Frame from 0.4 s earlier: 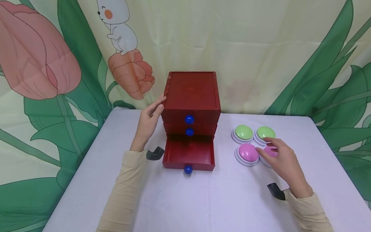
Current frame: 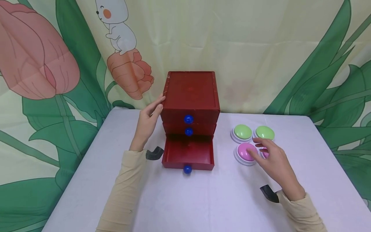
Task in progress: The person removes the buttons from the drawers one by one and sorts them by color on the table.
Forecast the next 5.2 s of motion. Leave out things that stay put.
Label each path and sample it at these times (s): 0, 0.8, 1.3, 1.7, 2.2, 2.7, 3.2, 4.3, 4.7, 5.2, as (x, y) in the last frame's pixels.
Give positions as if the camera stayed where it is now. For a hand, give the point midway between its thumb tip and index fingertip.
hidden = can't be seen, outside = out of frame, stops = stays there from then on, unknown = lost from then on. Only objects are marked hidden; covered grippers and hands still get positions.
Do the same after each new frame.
right hand: (253, 146) (234, 152) (223, 158) (216, 163) (207, 170) (200, 174) (195, 175) (190, 174) stops

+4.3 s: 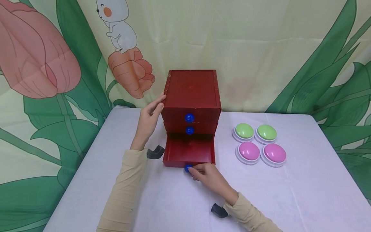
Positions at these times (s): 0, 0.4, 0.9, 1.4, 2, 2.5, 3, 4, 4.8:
red drawer with blue knob: (190, 153) (189, 153) (189, 153) (189, 152) (189, 151) (189, 149) (189, 146) (189, 141) (189, 138)
right hand: (191, 173) (190, 173) (190, 173) (190, 171) (190, 169) (190, 166) (190, 160) (191, 150) (192, 144)

